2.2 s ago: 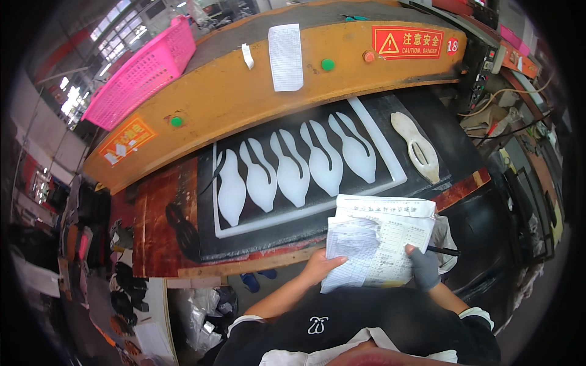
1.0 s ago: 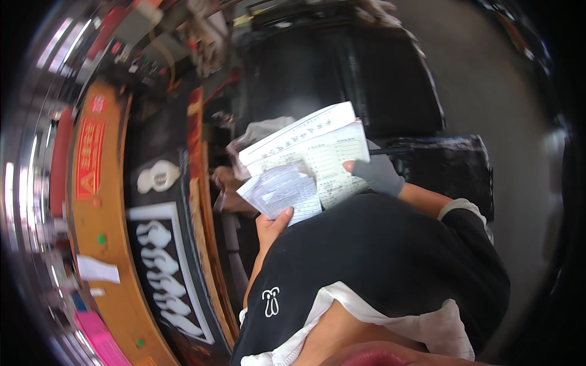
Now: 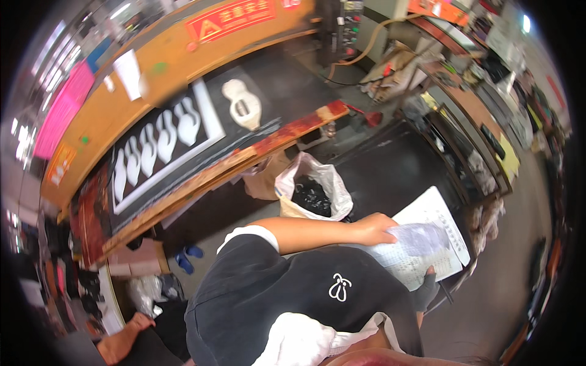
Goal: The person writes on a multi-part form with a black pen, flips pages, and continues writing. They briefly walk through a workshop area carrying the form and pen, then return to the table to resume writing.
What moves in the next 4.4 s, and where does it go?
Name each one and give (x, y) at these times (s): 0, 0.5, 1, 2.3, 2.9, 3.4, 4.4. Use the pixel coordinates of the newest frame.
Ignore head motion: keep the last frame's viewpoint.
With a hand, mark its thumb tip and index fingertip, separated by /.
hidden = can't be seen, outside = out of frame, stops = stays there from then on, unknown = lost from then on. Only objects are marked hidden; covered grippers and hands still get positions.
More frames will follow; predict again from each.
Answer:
stack of paper forms: (423, 240) (389, 270) (440, 292) (471, 296) (474, 269) (522, 235) (545, 148)
black pen: (445, 292) (427, 315) (439, 338) (455, 341) (460, 313) (518, 271) (556, 170)
left hand: (393, 243)/(395, 235) (349, 277)/(353, 270) (412, 287)/(416, 281) (462, 279)/(463, 278) (464, 247)/(464, 249) (515, 217)/(516, 220) (539, 149)/(538, 148)
right hand: (432, 269)/(430, 258) (402, 299)/(411, 281) (435, 318)/(440, 308) (463, 321)/(463, 317) (464, 291)/(467, 291) (519, 253)/(518, 256) (550, 161)/(550, 159)

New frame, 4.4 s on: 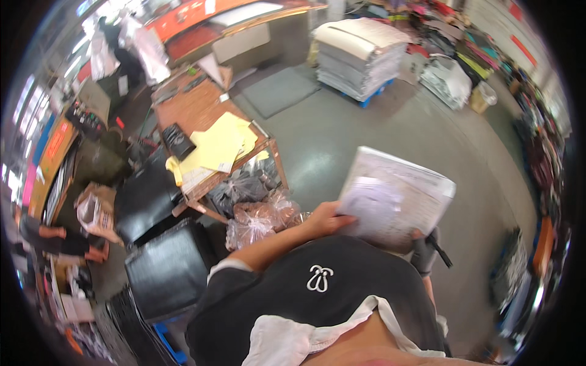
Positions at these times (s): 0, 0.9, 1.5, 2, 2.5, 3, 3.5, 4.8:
stack of paper forms: (394, 199) (320, 88) (288, 47) (259, 46) (250, 39) (249, 32) (249, 17) (246, 18)
black pen: (440, 253) (364, 76) (319, 38) (282, 27) (277, 25) (274, 22) (267, 9) (256, 8)
left hand: (352, 221)/(354, 215) (322, 111)/(319, 110) (289, 58)/(285, 61) (266, 60)/(261, 64) (252, 52)/(247, 55) (250, 41)/(247, 43) (250, 24)/(248, 28) (247, 20)/(248, 20)
right hand: (416, 232)/(420, 220) (348, 79)/(342, 78) (307, 43)/(306, 44) (273, 33)/(270, 36) (267, 31)/(266, 33) (265, 28)/(263, 29) (261, 12)/(259, 13) (252, 7)/(252, 7)

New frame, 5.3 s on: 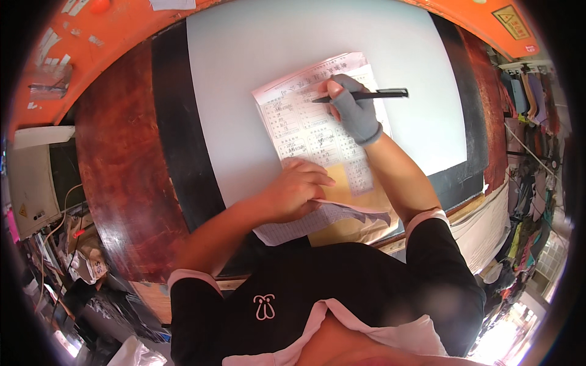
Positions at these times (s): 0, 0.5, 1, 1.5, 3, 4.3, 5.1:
stack of paper forms: (322, 146) (321, 129) stops
black pen: (364, 95) (363, 110) (362, 117) stops
left hand: (317, 206)/(321, 199) (309, 171)/(314, 167) (312, 168)/(313, 166) stops
right hand: (327, 83)/(320, 91) (324, 104)/(334, 101) (321, 112)/(334, 111) (319, 111)/(337, 113) (320, 111)/(333, 111) (318, 110)/(325, 108) (320, 107)/(334, 114)

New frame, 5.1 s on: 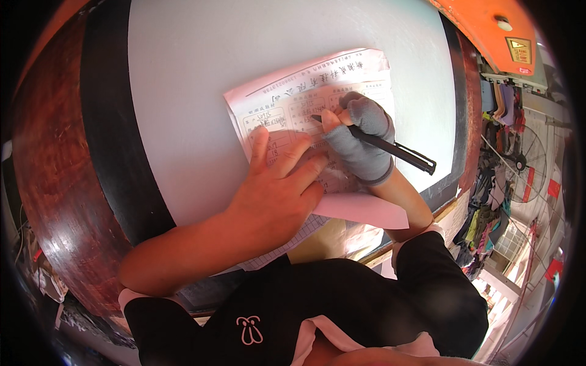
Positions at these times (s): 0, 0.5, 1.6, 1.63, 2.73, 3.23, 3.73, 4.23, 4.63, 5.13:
right hand: (321, 119)/(341, 131) (326, 126)/(343, 132) (321, 130)/(343, 134) (321, 130)/(343, 134) (322, 127)/(345, 132) (318, 128)/(332, 133) (317, 129)/(324, 119) (317, 129)/(321, 117) (318, 132)/(323, 122) (328, 129)/(343, 126)

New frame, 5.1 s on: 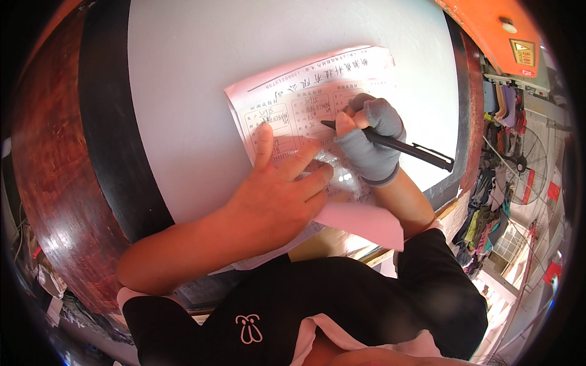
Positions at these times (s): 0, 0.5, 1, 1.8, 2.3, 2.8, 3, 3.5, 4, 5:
black pen: (389, 143) (388, 137) (382, 141) (384, 147) (385, 148) (385, 148) (388, 148) (391, 147) (384, 158) (419, 106)
left hand: (307, 203)/(308, 194) (306, 210)/(304, 203) (309, 204)/(309, 199) (303, 208)/(305, 205) (304, 207)/(307, 204) (308, 221)/(305, 215) (308, 220)/(304, 216) (308, 220)/(304, 216) (308, 221)/(306, 216) (306, 218)/(307, 211)
right hand: (331, 127)/(346, 124) (332, 129)/(354, 130) (330, 126)/(350, 130) (324, 135)/(329, 131) (329, 131)/(338, 130) (329, 130)/(335, 126) (329, 130)/(328, 116) (334, 129)/(345, 132) (324, 139)/(335, 139) (396, 87)/(400, 95)

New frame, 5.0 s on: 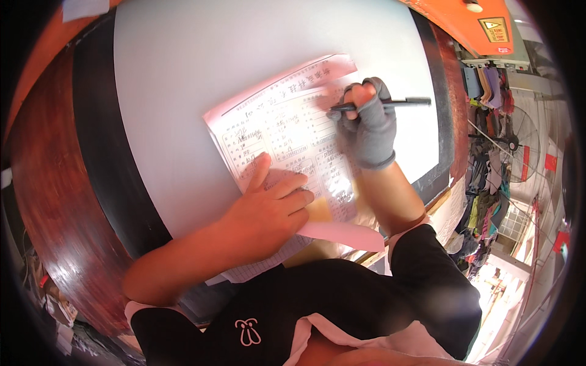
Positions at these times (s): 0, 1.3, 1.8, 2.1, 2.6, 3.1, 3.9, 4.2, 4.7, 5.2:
black pen: (383, 104) (375, 118) (376, 116) (377, 114) (377, 114) (375, 117) (378, 115) (377, 114) (379, 114) (382, 113)
right hand: (357, 91)/(363, 98) (321, 111)/(337, 112) (323, 106)/(341, 112) (326, 103)/(344, 108) (327, 107)/(346, 111) (323, 109)/(339, 112) (325, 107)/(337, 111) (327, 106)/(338, 109) (328, 106)/(340, 110) (333, 97)/(351, 105)

